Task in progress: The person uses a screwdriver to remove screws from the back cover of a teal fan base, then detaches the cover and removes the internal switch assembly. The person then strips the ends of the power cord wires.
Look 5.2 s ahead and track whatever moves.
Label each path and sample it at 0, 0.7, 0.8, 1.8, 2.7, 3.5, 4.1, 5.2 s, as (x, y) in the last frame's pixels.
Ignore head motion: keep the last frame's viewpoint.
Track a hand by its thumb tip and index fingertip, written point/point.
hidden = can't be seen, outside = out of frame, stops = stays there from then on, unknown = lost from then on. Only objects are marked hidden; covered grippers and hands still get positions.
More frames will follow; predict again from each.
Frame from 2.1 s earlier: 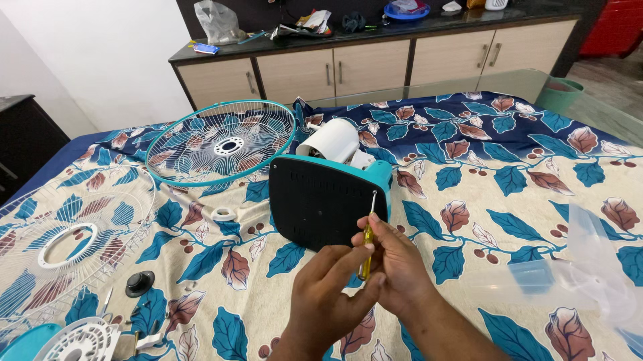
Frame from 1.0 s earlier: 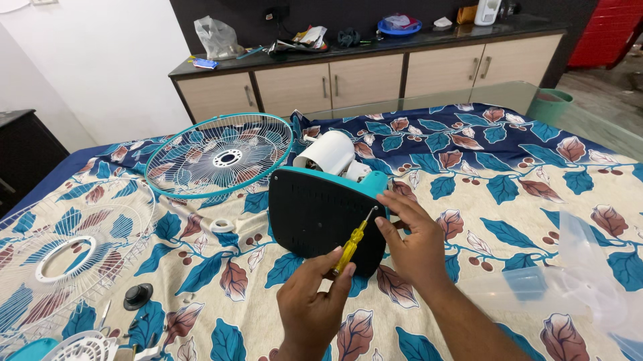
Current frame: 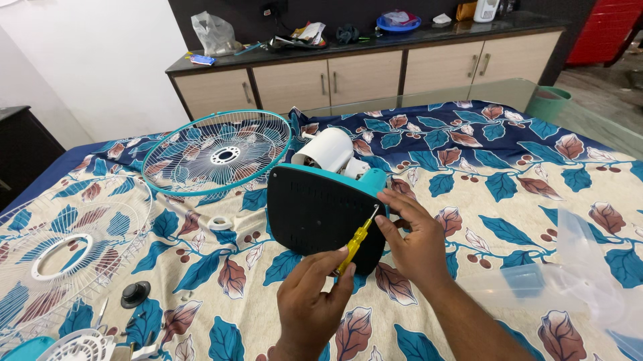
yellow screwdriver: (356, 241) (352, 239) (353, 239) (347, 236) (353, 249) (365, 241) (365, 248) (305, 245)
left hand: (354, 269)/(344, 253) (347, 266)/(339, 252) (345, 266)/(338, 252) (342, 251)/(325, 263) (330, 254)/(342, 289) (361, 247)/(366, 262) (349, 240)/(358, 251) (288, 252)/(300, 245)
right hand: (378, 218)/(379, 195) (377, 218)/(379, 194) (377, 218)/(380, 195) (380, 220)/(381, 198) (375, 216)/(378, 207) (374, 219)/(385, 200) (377, 213)/(381, 211) (376, 211)/(382, 208)

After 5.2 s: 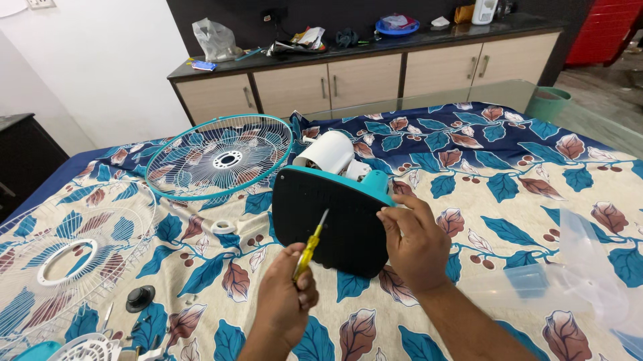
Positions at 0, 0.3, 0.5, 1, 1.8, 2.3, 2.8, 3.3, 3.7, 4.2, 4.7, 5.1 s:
yellow screwdriver: (309, 248) (263, 257) (268, 257) (269, 258) (274, 261) (298, 284) (303, 284) (303, 284) (303, 286) (301, 288) (360, 257) (369, 261)
left hand: (293, 255)/(305, 248) (253, 262)/(260, 257) (258, 265)/(264, 260) (260, 265)/(265, 260) (265, 267)/(269, 262) (319, 288)/(299, 268) (315, 289)/(313, 280) (301, 286)/(297, 284) (181, 294)/(176, 294) (180, 283)/(180, 277) (278, 231)/(260, 223) (298, 246)/(270, 227)
right hand: (380, 214)/(387, 211) (379, 207)/(386, 207) (375, 208)/(381, 205) (376, 209)/(384, 205) (375, 208)/(375, 204) (314, 280)/(319, 274) (320, 285)/(319, 281) (315, 300)/(310, 276) (303, 330)/(305, 311) (321, 294)/(311, 270) (357, 271)/(348, 274) (365, 271)/(357, 273)

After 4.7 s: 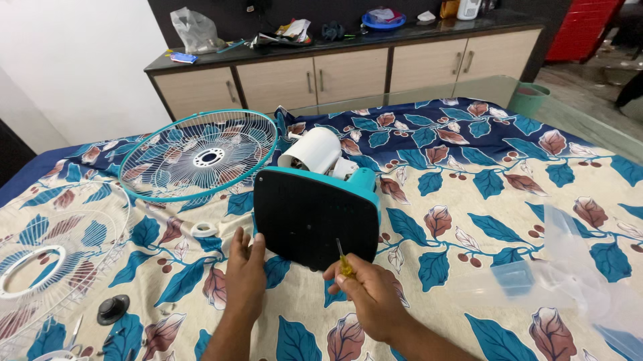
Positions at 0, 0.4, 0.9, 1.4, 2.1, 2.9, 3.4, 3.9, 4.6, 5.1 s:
yellow screwdriver: (345, 264) (355, 266) (387, 249) (343, 261) (314, 253) (321, 250) (330, 251) (326, 250) (317, 246) (309, 241)
teal fan base with white motor: (337, 176) (334, 179) (355, 169) stops
black base cover: (315, 220) (321, 226) (375, 218) stops
small silver screw: (260, 179) (260, 179) (260, 179) (260, 179) (260, 179) (314, 204) (319, 204) (314, 205) (312, 205) (303, 203)
left hand: (260, 236)/(241, 228) (281, 251)/(252, 231) (320, 293)/(314, 279) (314, 283)/(309, 268) (310, 223)/(314, 190) (310, 219)/(314, 189) (312, 219)/(318, 190) (339, 291)/(303, 196) (324, 281)/(304, 193) (319, 274)/(298, 192)
right hand: (343, 277)/(334, 280) (352, 276)/(343, 277) (377, 251)/(376, 252) (338, 266)/(335, 261) (315, 245)/(302, 252) (316, 239)/(316, 254) (310, 236)/(316, 240) (314, 224)/(318, 242) (323, 237)/(316, 245) (329, 233)/(303, 243)

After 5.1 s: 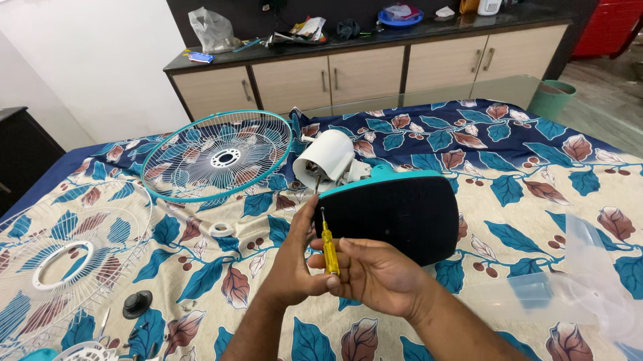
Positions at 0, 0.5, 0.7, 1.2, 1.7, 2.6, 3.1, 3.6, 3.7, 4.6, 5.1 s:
yellow screwdriver: (329, 248) (338, 251) (342, 252) (337, 252) (341, 250) (339, 250) (335, 249) (344, 251) stops
small silver screw: (321, 209) (334, 208) (332, 209) (329, 208) (332, 209) (330, 208) (332, 208) (336, 208) stops
left hand: (337, 280)/(316, 196) (349, 294)/(324, 196) (348, 292)/(322, 196) (343, 283)/(320, 196) (348, 287)/(323, 196) (350, 289)/(320, 196) (345, 284)/(321, 196) (350, 294)/(325, 199) (350, 290)/(324, 199) (355, 287)/(326, 198) (359, 288)/(326, 198)
right hand: (347, 239)/(321, 247) (331, 246)/(328, 250) (331, 241)/(329, 246) (339, 230)/(324, 245) (340, 235)/(337, 243) (341, 241)/(335, 248) (342, 238)/(324, 241) (338, 240)/(338, 246) (337, 236)/(334, 243) (338, 232)/(334, 245) (350, 232)/(338, 241)

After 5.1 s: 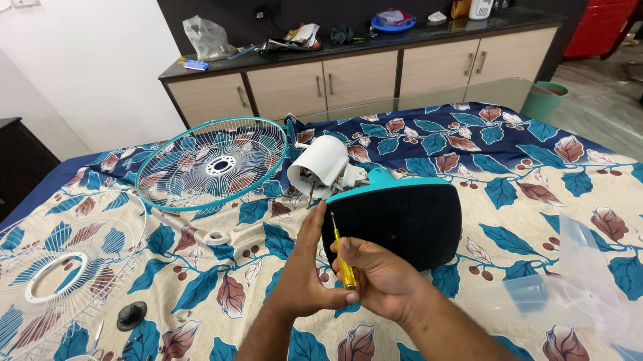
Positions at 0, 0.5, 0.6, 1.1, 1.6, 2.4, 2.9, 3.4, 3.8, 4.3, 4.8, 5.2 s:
yellow screwdriver: (343, 258) (339, 258) (340, 257) (374, 252) (379, 281) (375, 284) (375, 285) (377, 291) (348, 323) (233, 319) (210, 320) (213, 315)
left hand: (355, 296)/(320, 205) (352, 296)/(317, 204) (356, 297)/(318, 204) (349, 287)/(328, 205) (339, 215)/(336, 209) (341, 204)/(328, 211) (332, 204)/(327, 211) (283, 244)/(277, 252) (181, 317)/(179, 313) (170, 332)/(159, 305) (164, 338)/(158, 303) (162, 338)/(150, 306)
right hand: (345, 239)/(333, 248) (348, 246)/(324, 247) (345, 244)/(328, 246) (373, 255)/(364, 251) (377, 279)/(373, 274) (374, 285)/(373, 277) (373, 286)/(373, 279) (365, 295)/(366, 284) (328, 341)/(328, 323) (214, 333)/(215, 321) (199, 326)/(184, 315) (201, 322)/(188, 310)

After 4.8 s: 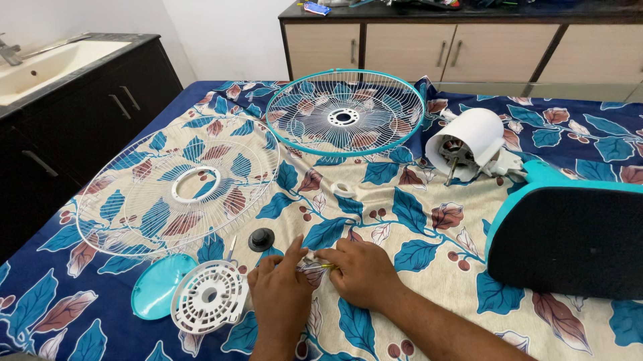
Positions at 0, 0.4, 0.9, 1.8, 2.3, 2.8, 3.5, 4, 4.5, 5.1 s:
yellow screwdriver: (321, 266) (326, 263) (332, 272) (347, 278) stops
teal fan base with white motor: (535, 178) (535, 178) (535, 178) (535, 178) (540, 178) (539, 197) stops
black base cover: (578, 244) (578, 244) (578, 244) (578, 244) (542, 233) (546, 246) (533, 285) (379, 288) (317, 231) (300, 229)
left hand: (299, 271)/(300, 237) (298, 270)/(293, 237) (293, 274)/(289, 245) (471, 251)/(456, 233) (483, 245)/(456, 229) (501, 253)/(471, 229) (436, 268)/(443, 245) (295, 294)/(317, 279) (273, 252)/(280, 239) (257, 240)/(258, 216)
right hand: (333, 271)/(320, 255) (336, 268)/(324, 253) (356, 279)/(341, 255) outside (572, 276)/outside (568, 281)/outside (597, 317)/outside (439, 289)/(460, 273) (385, 270)/(397, 233) (394, 253)/(402, 227)

